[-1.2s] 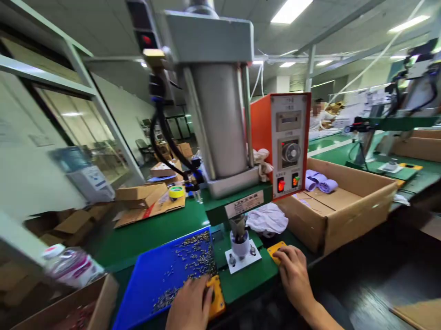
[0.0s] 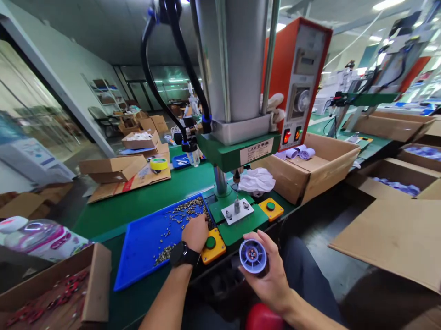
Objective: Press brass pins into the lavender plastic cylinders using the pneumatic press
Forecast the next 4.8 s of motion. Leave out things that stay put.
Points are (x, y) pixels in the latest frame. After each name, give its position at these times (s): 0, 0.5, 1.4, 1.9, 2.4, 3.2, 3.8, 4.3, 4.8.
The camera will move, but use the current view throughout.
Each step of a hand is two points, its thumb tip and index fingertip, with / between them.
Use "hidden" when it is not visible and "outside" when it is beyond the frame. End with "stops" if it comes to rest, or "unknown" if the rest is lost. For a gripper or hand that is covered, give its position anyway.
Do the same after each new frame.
lavender plastic cylinder: hidden hidden hidden (306, 154) (240, 191) (235, 202) (233, 198) stops
right hand: (245, 266)/(260, 235) (252, 244)/(251, 240) (279, 133)/(280, 134) (292, 158)/(291, 149) (239, 194)/(238, 181) (233, 210)/(232, 195) (271, 211)/(264, 205) (248, 201)/(249, 182) (230, 207)/(232, 182)

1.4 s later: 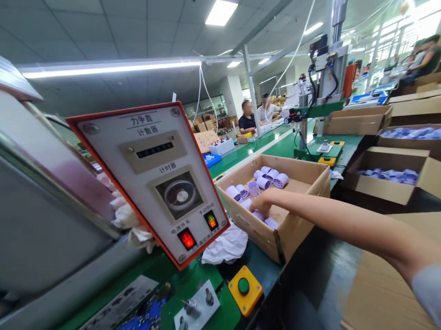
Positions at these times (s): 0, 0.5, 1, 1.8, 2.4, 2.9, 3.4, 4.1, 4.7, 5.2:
lavender plastic cylinder: hidden (270, 216) (198, 296) (195, 316) (192, 307) (192, 307) (191, 305) (194, 308) (199, 323) (199, 323)
right hand: (243, 178)/(245, 177) (253, 228)/(253, 209) (192, 310)/(196, 272) outside/(191, 301) (254, 306)/(242, 298) (210, 314)/(206, 279) outside/(185, 283) outside/(183, 291) (254, 320)/(251, 308) outside/(257, 320)

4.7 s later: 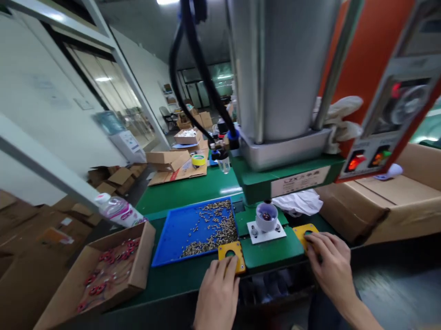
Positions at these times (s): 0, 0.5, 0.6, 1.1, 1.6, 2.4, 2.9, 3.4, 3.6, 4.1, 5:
lavender plastic cylinder: (266, 217) (266, 217) (266, 217) (266, 215) (276, 252) hidden hidden hidden hidden hidden hidden
lavender plastic cylinder: hidden hidden hidden hidden hidden hidden hidden (407, 147) (309, 200) (265, 210) (266, 217)
left hand: (234, 278)/(240, 259) (232, 239)/(226, 237) (234, 237)/(228, 235) (226, 226)/(232, 231) (227, 227)/(233, 228) (230, 221)/(234, 223) unknown
right hand: (311, 246)/(308, 239) (311, 256)/(311, 248) (310, 255)/(309, 246) (270, 222)/(279, 195) (271, 266)/(290, 232) (336, 209)/(320, 204) unknown

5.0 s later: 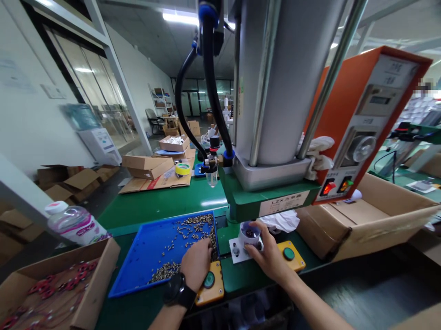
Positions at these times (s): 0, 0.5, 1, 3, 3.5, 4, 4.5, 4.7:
left hand: (209, 249)/(211, 252) (208, 283)/(215, 278) (208, 273)/(213, 271) unknown
right hand: (248, 244)/(250, 226) (288, 252)/(284, 239) (287, 250)/(285, 238) (243, 242)/(245, 219) (242, 243)/(245, 218) (290, 262)/(287, 253) (288, 264)/(284, 256) (288, 265)/(284, 257)

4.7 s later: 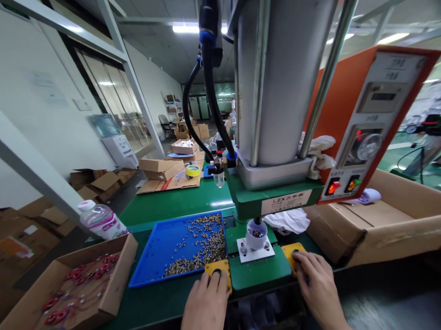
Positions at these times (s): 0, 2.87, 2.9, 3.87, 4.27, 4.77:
lavender plastic cylinder: hidden hidden hidden hidden (293, 241) (287, 222)

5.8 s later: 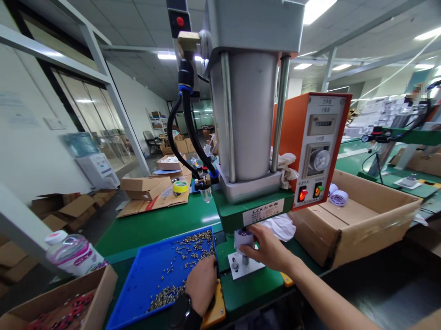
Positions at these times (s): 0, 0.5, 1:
right hand: (243, 247)/(242, 240) (244, 246)/(243, 239) (244, 254)/(236, 231)

